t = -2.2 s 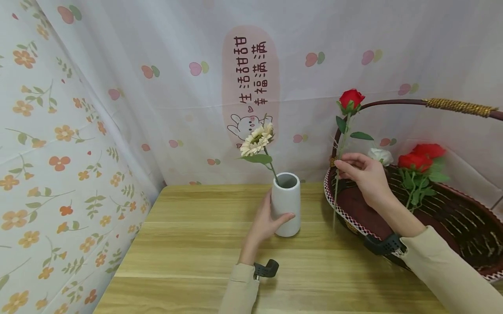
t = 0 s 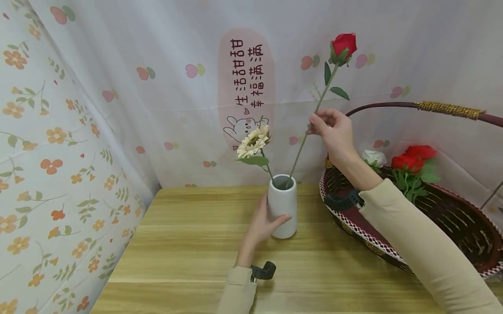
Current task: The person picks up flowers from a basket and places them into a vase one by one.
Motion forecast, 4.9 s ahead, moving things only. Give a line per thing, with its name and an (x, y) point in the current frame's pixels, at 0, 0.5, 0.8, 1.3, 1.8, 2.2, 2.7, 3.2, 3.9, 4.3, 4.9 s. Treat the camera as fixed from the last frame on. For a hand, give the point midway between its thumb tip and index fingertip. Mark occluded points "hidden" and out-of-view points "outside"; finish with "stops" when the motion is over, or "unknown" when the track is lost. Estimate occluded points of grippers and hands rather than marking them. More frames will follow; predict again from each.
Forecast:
small red rosebud with stem: (323, 96) (314, 100) (306, 107) (294, 116) (288, 123) (285, 128) (283, 134) (277, 140) (274, 143) (270, 144) (271, 149)
right hand: (315, 116) (307, 122) (301, 129) (293, 139) (289, 147) (287, 152) (285, 159) (283, 165) (281, 167) (281, 168) (282, 172)

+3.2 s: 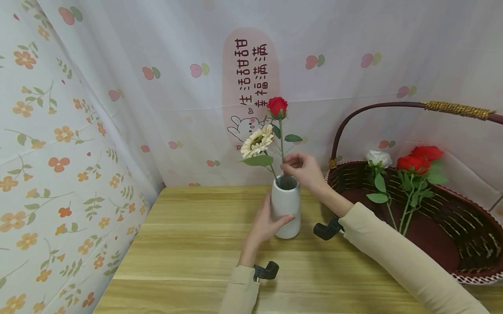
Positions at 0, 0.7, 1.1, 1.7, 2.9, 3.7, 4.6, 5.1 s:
small red rosebud with stem: (281, 140) (278, 143) (274, 144) (275, 149) (275, 150) (283, 150) stops
right hand: (286, 165) (285, 167) (285, 168) (286, 172) (289, 174) (293, 175) (302, 177) (308, 181)

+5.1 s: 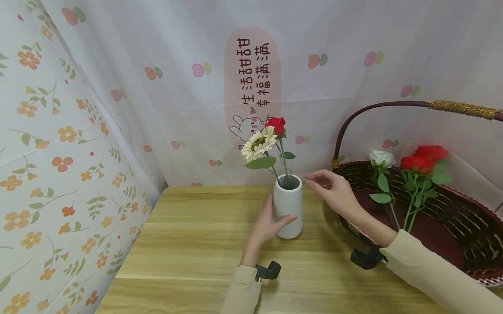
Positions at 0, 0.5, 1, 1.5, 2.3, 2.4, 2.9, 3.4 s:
right hand: (310, 181) (326, 182) (347, 175) (367, 171) (389, 164) (392, 163) (411, 166) (428, 170)

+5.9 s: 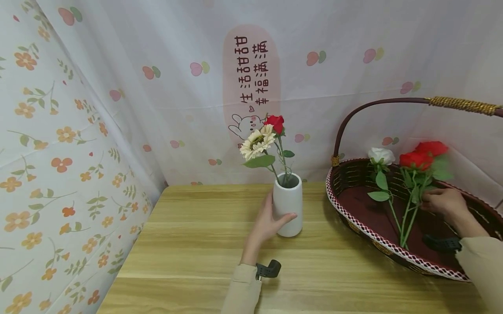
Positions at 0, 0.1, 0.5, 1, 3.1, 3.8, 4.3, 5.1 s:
large red rose with long leafy stem: hidden hidden hidden (434, 182) (412, 163) (394, 165) (384, 168) (362, 167)

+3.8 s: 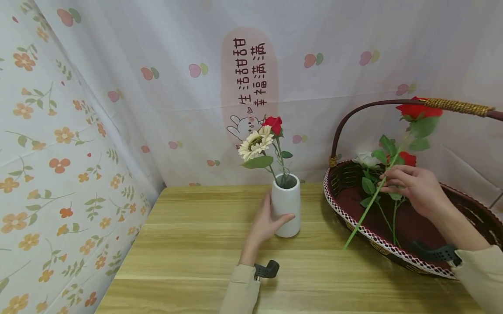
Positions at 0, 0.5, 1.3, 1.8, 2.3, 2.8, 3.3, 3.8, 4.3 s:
large red rose with long leafy stem: (390, 166) (380, 168) (358, 168) (353, 155) (353, 135) (348, 117) (353, 104) (357, 95) (356, 96)
right hand: (389, 174) (377, 179) (358, 183) (352, 171) (352, 150) (346, 136) (347, 122) (349, 113) (346, 113)

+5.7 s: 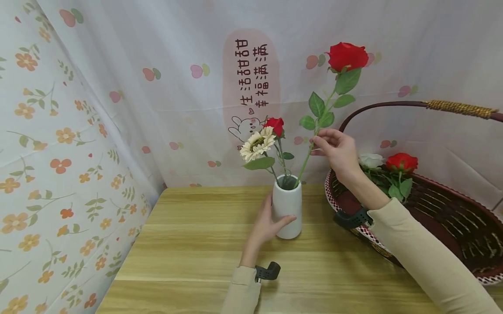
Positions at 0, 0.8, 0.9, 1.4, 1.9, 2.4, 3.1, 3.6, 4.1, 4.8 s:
large red rose with long leafy stem: (322, 116) (307, 130) (305, 131) (299, 138) (295, 142) (293, 144) stops
right hand: (318, 137) (306, 149) (305, 151) (301, 157) (297, 162) (296, 165) (292, 171) (292, 172) (293, 172) (302, 175)

